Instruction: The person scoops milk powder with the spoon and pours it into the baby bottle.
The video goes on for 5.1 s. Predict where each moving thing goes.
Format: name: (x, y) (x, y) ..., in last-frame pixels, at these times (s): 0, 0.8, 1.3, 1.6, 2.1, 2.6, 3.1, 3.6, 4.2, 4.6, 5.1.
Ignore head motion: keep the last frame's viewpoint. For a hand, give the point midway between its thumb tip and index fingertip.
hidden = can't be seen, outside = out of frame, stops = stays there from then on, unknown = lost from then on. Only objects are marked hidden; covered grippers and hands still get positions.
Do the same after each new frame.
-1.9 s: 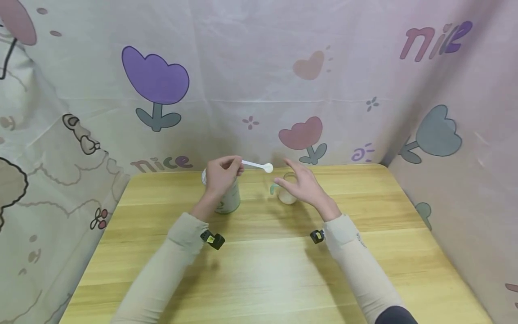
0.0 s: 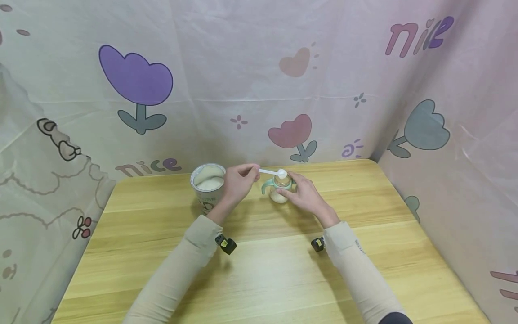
white plastic measuring spoon: (272, 172) (272, 175) (273, 175) (273, 176) (273, 176) (273, 176) (271, 173) (267, 169) (249, 163) (238, 164) (220, 164)
left hand: (253, 167) (254, 171) (254, 173) (255, 174) (254, 176) (254, 175) (252, 173) (246, 170) (229, 166) (216, 165) (197, 165)

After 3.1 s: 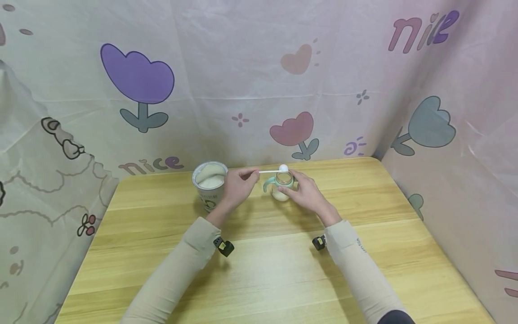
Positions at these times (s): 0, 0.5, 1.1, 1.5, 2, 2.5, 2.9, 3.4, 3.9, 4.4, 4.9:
white plastic measuring spoon: (272, 171) (268, 167) (250, 162) (239, 162) (221, 162) (208, 164) (198, 169) (198, 174) (201, 175) (203, 177) (202, 180)
left hand: (253, 171) (248, 168) (230, 164) (217, 163) (198, 163) (184, 165) (174, 170) (177, 176) (183, 176) (189, 176) (189, 177)

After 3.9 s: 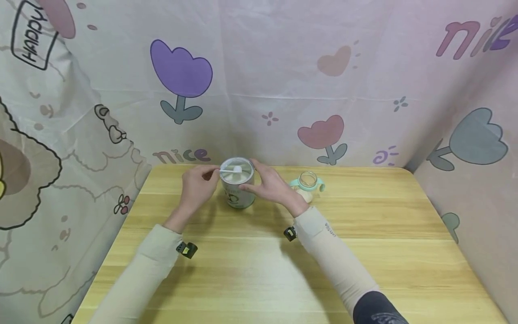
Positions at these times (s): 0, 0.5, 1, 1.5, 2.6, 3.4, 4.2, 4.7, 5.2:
white plastic measuring spoon: (228, 170) (230, 172) (229, 174) (229, 176) (228, 174) (227, 171) (233, 163) (244, 160) (261, 160)
left hand: (212, 170) (217, 170) (217, 170) (218, 172) (215, 167) (204, 165) (208, 158) (220, 156) (237, 154)
right hand: (239, 173) (239, 172) (239, 172) (239, 172) (239, 172) (241, 172) (256, 168) (270, 166) (284, 167)

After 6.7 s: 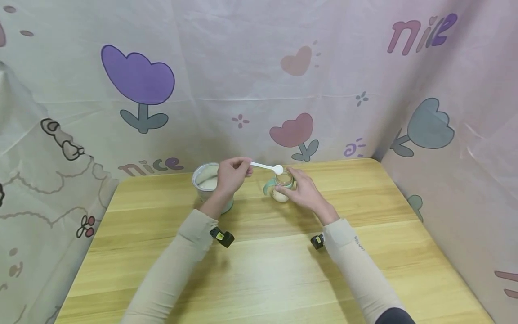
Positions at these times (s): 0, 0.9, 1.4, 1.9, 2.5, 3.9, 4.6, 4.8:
white plastic measuring spoon: (266, 167) (272, 170) stops
left hand: (245, 161) (252, 165) (254, 166) (254, 170) stops

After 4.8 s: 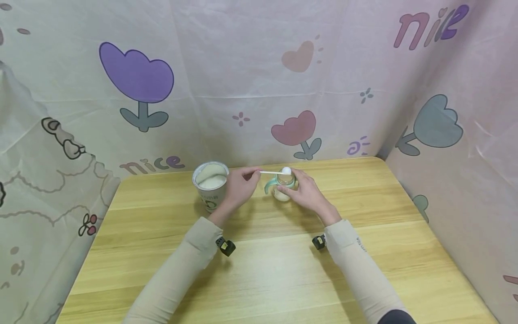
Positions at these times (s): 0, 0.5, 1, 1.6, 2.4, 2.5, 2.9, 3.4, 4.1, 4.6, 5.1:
white plastic measuring spoon: (275, 173) (267, 165) (250, 160) (226, 162) (199, 171) (198, 171) (196, 174) (200, 175) (201, 182) stops
left hand: (255, 170) (245, 162) (227, 157) (200, 159) (171, 170) (170, 170) (169, 173) (176, 173) (188, 177) (190, 179) (191, 180)
right hand: (278, 178) (276, 175) (270, 170) (248, 168) (221, 176) (219, 176) (215, 178) stops

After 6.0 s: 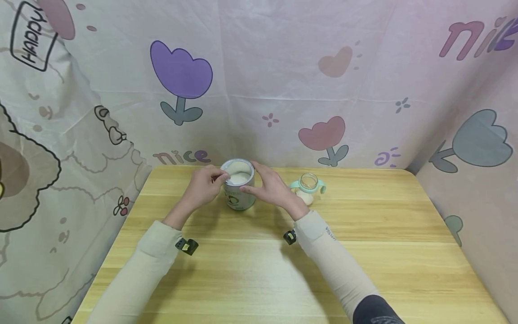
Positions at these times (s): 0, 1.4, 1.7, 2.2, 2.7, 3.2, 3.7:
white plastic measuring spoon: (231, 180) (228, 174) (229, 173) (228, 170) stops
left hand: (222, 178) (208, 167) (209, 166) (207, 163) stops

